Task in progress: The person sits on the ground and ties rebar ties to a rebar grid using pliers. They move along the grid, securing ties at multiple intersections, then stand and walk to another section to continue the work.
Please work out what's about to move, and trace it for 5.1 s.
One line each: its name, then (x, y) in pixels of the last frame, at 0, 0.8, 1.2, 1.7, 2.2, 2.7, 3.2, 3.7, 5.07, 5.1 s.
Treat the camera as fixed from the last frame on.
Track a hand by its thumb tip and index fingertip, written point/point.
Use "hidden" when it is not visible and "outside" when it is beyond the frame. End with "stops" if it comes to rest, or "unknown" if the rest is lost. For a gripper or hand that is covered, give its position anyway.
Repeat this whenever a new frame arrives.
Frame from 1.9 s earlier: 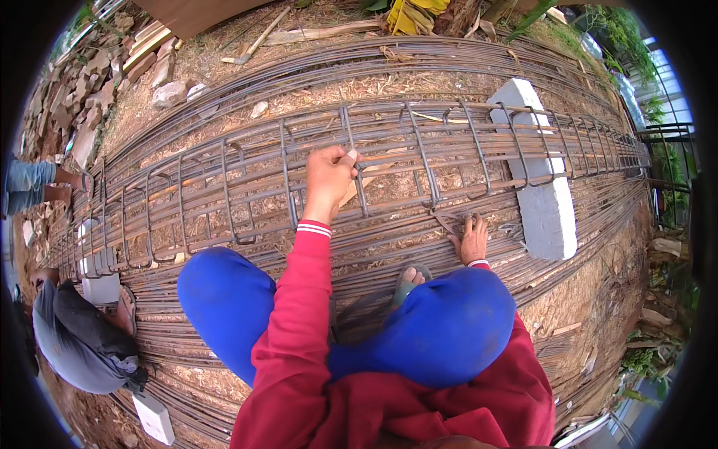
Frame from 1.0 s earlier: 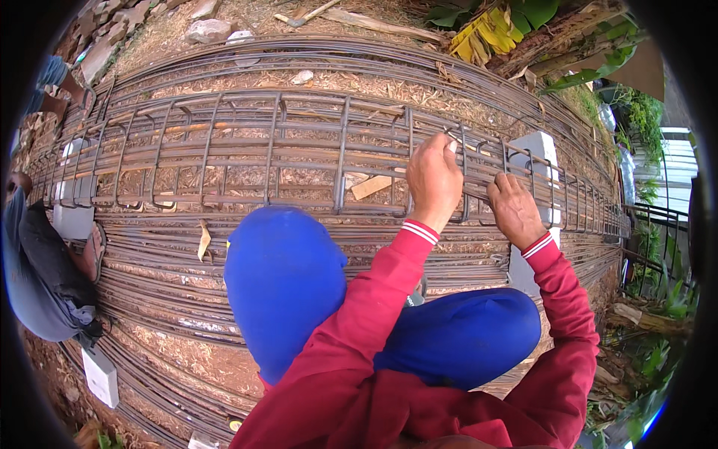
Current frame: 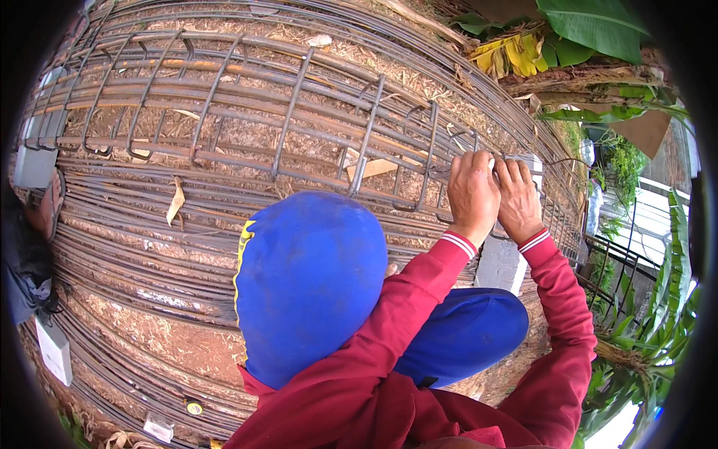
rusty steel pliers: (500, 161) (465, 197) (471, 203) (468, 221) (471, 202) (478, 209) (468, 201) (483, 199) (468, 218) (468, 218)
left hand: (487, 167)/(487, 162) (452, 167)/(465, 168) (452, 163)/(456, 180) (450, 168)/(451, 186) (438, 168)/(462, 184) (457, 168)/(460, 185) (447, 167)/(467, 177) (448, 158)/(460, 179) (441, 171)/(455, 191) (440, 172)/(455, 192)
right hand: (495, 189)/(492, 166) (472, 215)/(489, 226) (482, 240)/(500, 219) (476, 246)/(484, 221) (477, 220)/(492, 241) (489, 222)/(499, 193) (473, 229)/(484, 234) (485, 215)/(495, 196) (469, 240)/(479, 243) (469, 242)/(477, 253)

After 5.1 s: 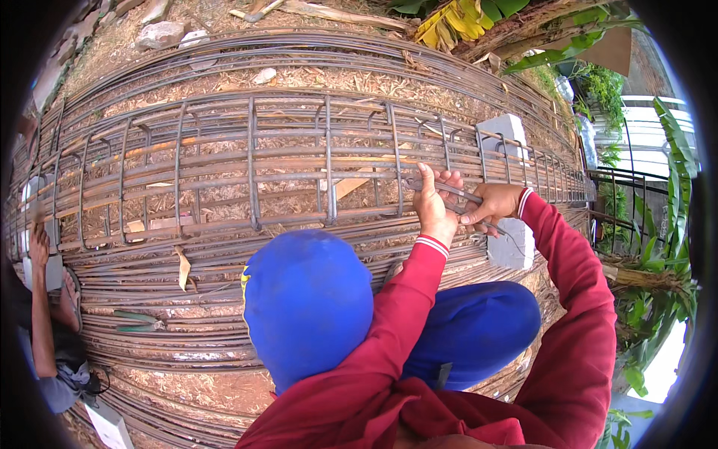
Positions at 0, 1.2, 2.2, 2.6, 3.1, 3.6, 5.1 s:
rusty steel pliers: (455, 199) (445, 145) stops
left hand: (414, 164)/(435, 177) (373, 253)/(379, 247) (197, 192)/(198, 182) (198, 185)/(200, 178) (193, 177)/(199, 164) (186, 174)/(190, 164) (181, 175)/(186, 166)
right hand: (463, 223)/(475, 230) (427, 292)/(413, 290) (283, 253)/(286, 251) (261, 246)/(265, 242) (262, 224)/(263, 220) (269, 231)/(263, 223) (264, 221)/(260, 213)

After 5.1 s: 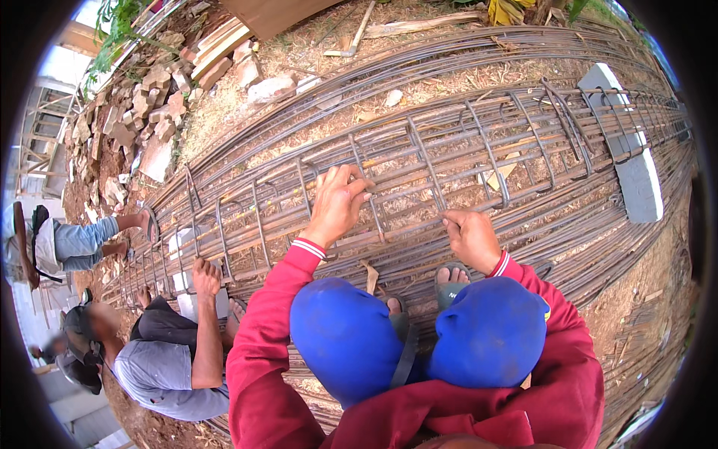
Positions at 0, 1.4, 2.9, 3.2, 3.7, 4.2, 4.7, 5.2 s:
thin piece of tie wire: hidden hidden hidden hidden hidden hidden (389, 197) (404, 198)
left hand: (363, 198)/(367, 190) (385, 204)/(386, 190) (368, 190)/(367, 178) (368, 195)/(371, 183) (375, 198)/(379, 185) (382, 184)/(387, 181) (394, 212)/(381, 197) (412, 219)/(419, 222)
right hand: (448, 222)/(442, 216) (500, 267)/(493, 264) (451, 222)/(451, 221) (452, 219)/(445, 214) (450, 219)/(439, 210) (436, 206)/(433, 198) (395, 187)/(391, 182) (401, 179)/(396, 177)

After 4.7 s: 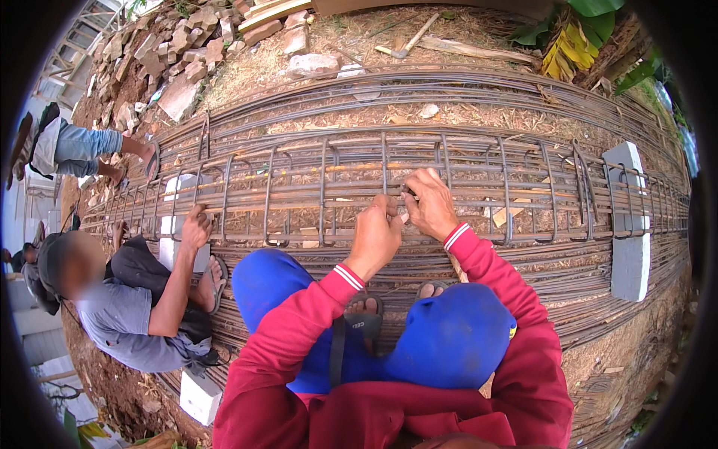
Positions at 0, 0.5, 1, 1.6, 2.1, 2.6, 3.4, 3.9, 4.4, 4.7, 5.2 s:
thin piece of tie wire: (402, 202) (414, 207) (440, 198) (454, 202) (449, 199) (463, 214) (443, 214) (443, 214) (442, 213) (448, 212) (458, 209)
left hand: (402, 218)/(394, 200) (416, 229)/(421, 234) (442, 217)/(440, 226) (448, 218)/(451, 226) (448, 214)/(453, 222) (446, 207)/(440, 226) (444, 210)/(431, 221) (444, 212)/(431, 221) (445, 213)/(433, 218) (447, 213)/(436, 218) (450, 212)/(443, 216)
right hand: (409, 195)/(408, 189) (418, 189)/(414, 186) (450, 184)/(447, 185) (460, 193)/(462, 191) (459, 181)/(460, 182) (485, 229)/(489, 221) (451, 214)/(449, 212) (446, 214)/(449, 210) (444, 209)/(442, 201) (457, 213)/(447, 201) (474, 203)/(476, 194)

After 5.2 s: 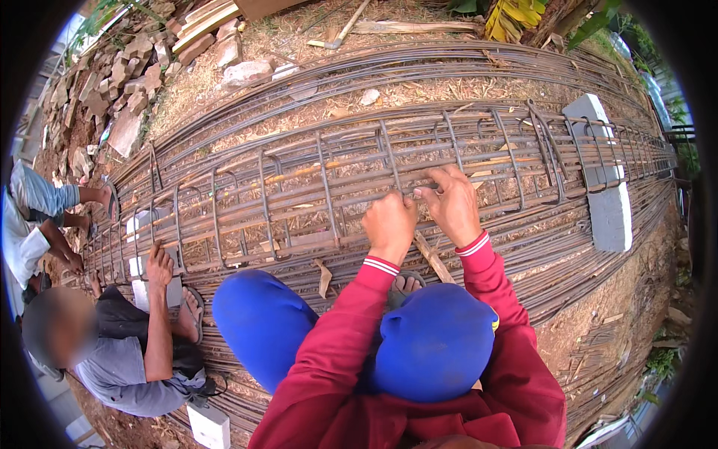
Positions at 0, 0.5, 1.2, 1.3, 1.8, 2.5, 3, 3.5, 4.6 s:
rusty steel pliers: (545, 141) (545, 141) (545, 141) (545, 141) (545, 141) (545, 141) (545, 141) (545, 141) (483, 174)
left hand: (404, 199)/(398, 205) (414, 196)/(406, 202) (416, 196)/(409, 203) (414, 196)/(407, 203) (408, 189)/(412, 193) (417, 197)/(409, 192) (406, 188)/(404, 189) (408, 204)/(407, 197) (426, 195)/(437, 193)
right hand: (428, 186)/(428, 176) (416, 177)/(421, 177) (416, 185)/(419, 187) (418, 189)/(419, 189) (396, 203)/(401, 217) (420, 184)/(421, 192) (400, 220)/(400, 230) (538, 162)/(560, 143) (517, 175)/(516, 149)

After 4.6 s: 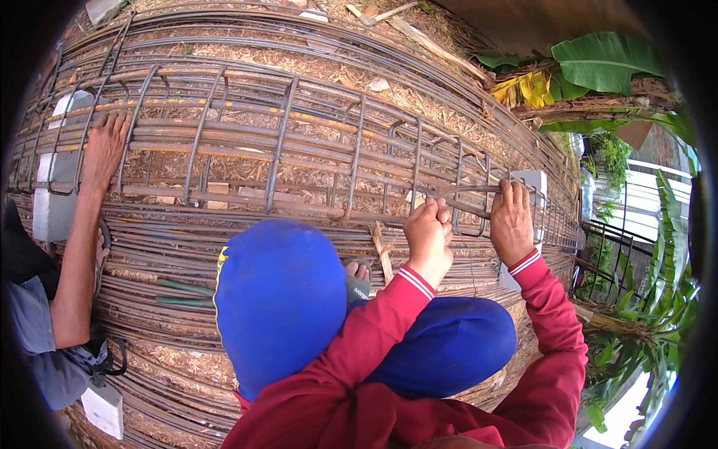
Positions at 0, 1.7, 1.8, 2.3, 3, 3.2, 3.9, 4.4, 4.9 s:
rusty steel pliers: (466, 199) (465, 210) (467, 203) (452, 229) (447, 230) (446, 231) (453, 240) (455, 219) (466, 212)
left hand: (431, 198)/(442, 200) (439, 180)/(450, 197) (437, 176)/(451, 194) (430, 187)/(441, 207) (413, 188)/(426, 204) (414, 188)/(426, 206) (438, 187)/(436, 208) (428, 183)/(447, 196) (440, 173)/(451, 190)
right hand: (498, 211)/(503, 193) (478, 251)/(487, 211) (487, 231)/(490, 205) (456, 251)/(465, 245) (441, 248)/(452, 261) (440, 248)/(451, 260) (440, 264)/(454, 263) (461, 242)/(471, 237) (481, 227)/(489, 207)

